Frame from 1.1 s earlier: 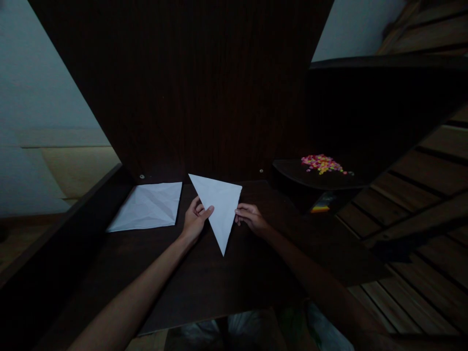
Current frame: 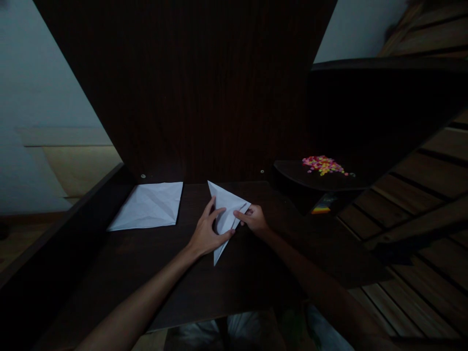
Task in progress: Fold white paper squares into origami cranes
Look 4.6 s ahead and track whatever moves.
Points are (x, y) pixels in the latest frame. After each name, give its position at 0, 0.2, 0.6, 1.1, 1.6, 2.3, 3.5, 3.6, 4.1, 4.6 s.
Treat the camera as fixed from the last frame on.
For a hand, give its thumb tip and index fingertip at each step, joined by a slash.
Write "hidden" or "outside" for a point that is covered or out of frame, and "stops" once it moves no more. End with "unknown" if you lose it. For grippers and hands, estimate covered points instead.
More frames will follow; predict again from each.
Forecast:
white creased origami paper square: (225, 212) (229, 215) (221, 205) (220, 194) (227, 212) (228, 208) (224, 204) (227, 204) (228, 205) (223, 208)
left hand: (232, 231)/(227, 210) (222, 226)/(227, 211) (202, 198)/(202, 201) (195, 193)/(188, 203) (198, 204)/(187, 190) (223, 225)/(223, 214) (223, 226)/(225, 218) (223, 227)/(225, 219) (225, 233)/(225, 221) (225, 231)/(225, 220)
right hand: (234, 213)/(237, 215) (232, 214)/(236, 216) (238, 205)/(243, 210) (248, 198)/(250, 202) (248, 202)/(252, 204) (244, 203)/(255, 186) (240, 208)/(239, 203) (242, 204)/(240, 203) (245, 202)/(244, 202) (245, 196)/(240, 200)

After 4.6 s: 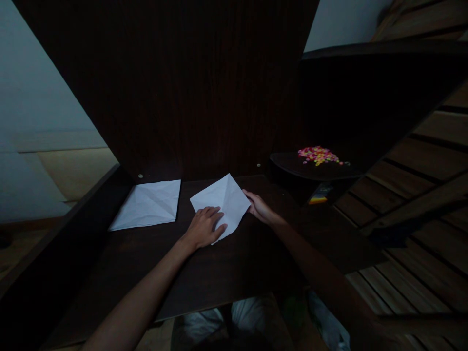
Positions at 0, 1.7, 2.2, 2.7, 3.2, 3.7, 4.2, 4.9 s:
white creased origami paper square: (222, 204) (218, 205) (217, 205) (218, 204) (218, 207) (218, 209) (219, 209) (219, 217)
left hand: (225, 226)/(224, 216) (229, 227)/(228, 216) (226, 221)/(224, 213) (219, 213)/(222, 208) (215, 208)/(221, 208) (214, 220)/(221, 210) (224, 225)/(227, 213) (224, 234)/(222, 230)
right hand: (242, 191)/(238, 196) (240, 193)/(236, 206) (231, 215)/(229, 214) (229, 218)/(225, 215) (225, 222)/(224, 216) (223, 231)/(222, 214) (231, 223)/(227, 218) (229, 218)/(222, 209)

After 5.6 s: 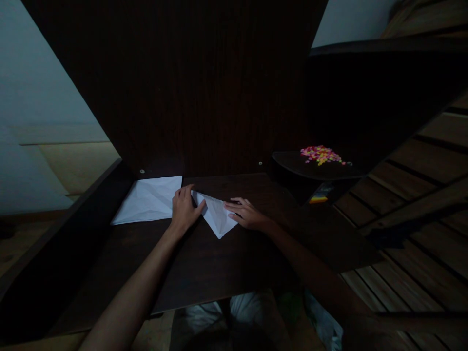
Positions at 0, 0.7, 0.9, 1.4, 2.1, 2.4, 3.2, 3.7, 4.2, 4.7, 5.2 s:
white creased origami paper square: (217, 214) (216, 216) (216, 215) (217, 218) (216, 219) (215, 218) (220, 219) (223, 220) (223, 221) (228, 220) (227, 215)
left hand: (202, 200)/(196, 185) (201, 197)/(196, 195) (201, 194)/(192, 185) (198, 209)/(209, 200) (202, 210)/(210, 206) (205, 202)/(198, 202) (215, 215)/(220, 209) (216, 216)/(222, 211) (216, 222)/(221, 210) (222, 221)/(216, 216) (219, 215)/(216, 206)
right hand: (230, 216)/(222, 207) (227, 218)/(221, 210) (227, 218)/(220, 209) (227, 218)/(221, 210) (226, 219)/(219, 211) (226, 219)/(219, 210) (228, 218)/(223, 215) (229, 215)/(222, 212) (229, 216)/(221, 209) (232, 204)/(226, 206) (230, 216)/(228, 211)

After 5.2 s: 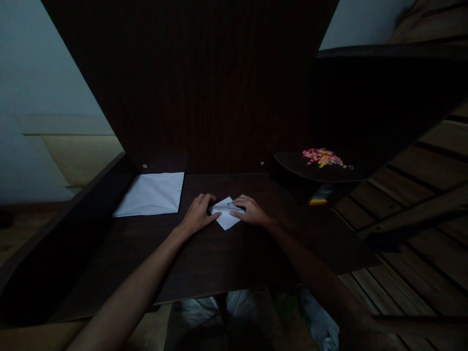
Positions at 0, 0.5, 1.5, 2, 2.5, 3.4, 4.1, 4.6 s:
left hand: (219, 212)/(216, 203) (214, 213)/(221, 209) (214, 213)/(219, 208) (216, 217)/(222, 207) (216, 218)/(221, 213) (216, 220)/(225, 212) (222, 216)/(226, 207) (224, 224)/(224, 207)
right hand: (230, 214)/(228, 209) (237, 210)/(227, 206) (242, 209)/(228, 205) (239, 211)/(230, 206) (241, 211)/(231, 208) (234, 214)/(228, 205) (228, 220)/(223, 217) (227, 226)/(225, 216)

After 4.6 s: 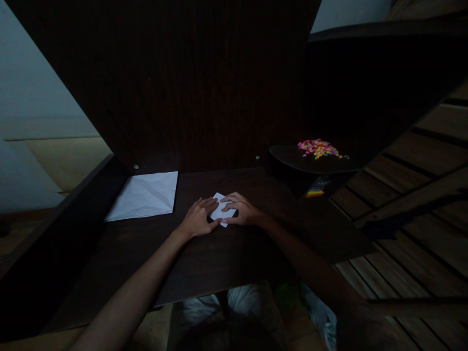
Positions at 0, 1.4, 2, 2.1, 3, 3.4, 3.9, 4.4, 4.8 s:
white creased origami paper square: (222, 210) (221, 211) (216, 201) (216, 200) (218, 199) (224, 208) (223, 206) (223, 207) (224, 211)
left hand: (221, 221)/(221, 204) (219, 205)/(219, 203) (216, 201)/(213, 198) (217, 202)/(214, 199) (212, 197)/(211, 195) (216, 202)/(214, 191) (215, 201)/(211, 187) (216, 202)/(210, 190) (219, 206)/(208, 196)
right hand: (224, 224)/(221, 214) (228, 209)/(225, 198) (226, 210)/(226, 205) (226, 209)/(227, 204) (231, 198)/(230, 196) (234, 200)/(230, 198) (233, 196)/(229, 191) stops

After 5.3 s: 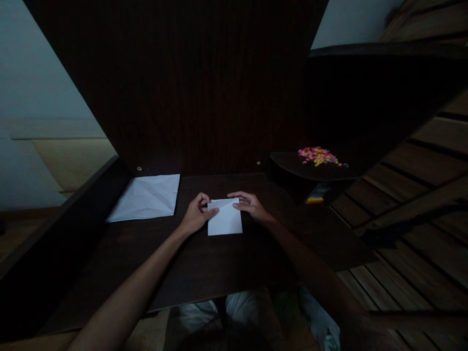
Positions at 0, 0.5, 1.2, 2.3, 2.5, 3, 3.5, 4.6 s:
white creased origami paper square: (224, 216) (225, 213) (227, 215) (221, 201) (223, 202) (221, 204) (220, 204) (224, 207)
left hand: (221, 210)/(208, 205) (219, 211)/(219, 205) (223, 215)/(223, 210) (218, 205)/(216, 198) (220, 209)/(217, 201) (221, 211)/(217, 197) (220, 210)/(217, 195) (222, 211)/(211, 188)
right hand: (233, 206)/(228, 197) (234, 204)/(231, 198) (234, 202)/(232, 199) (232, 203)/(232, 187) (235, 199)/(234, 186) (234, 203)/(232, 188) (233, 201)/(230, 187) (230, 202)/(227, 198)

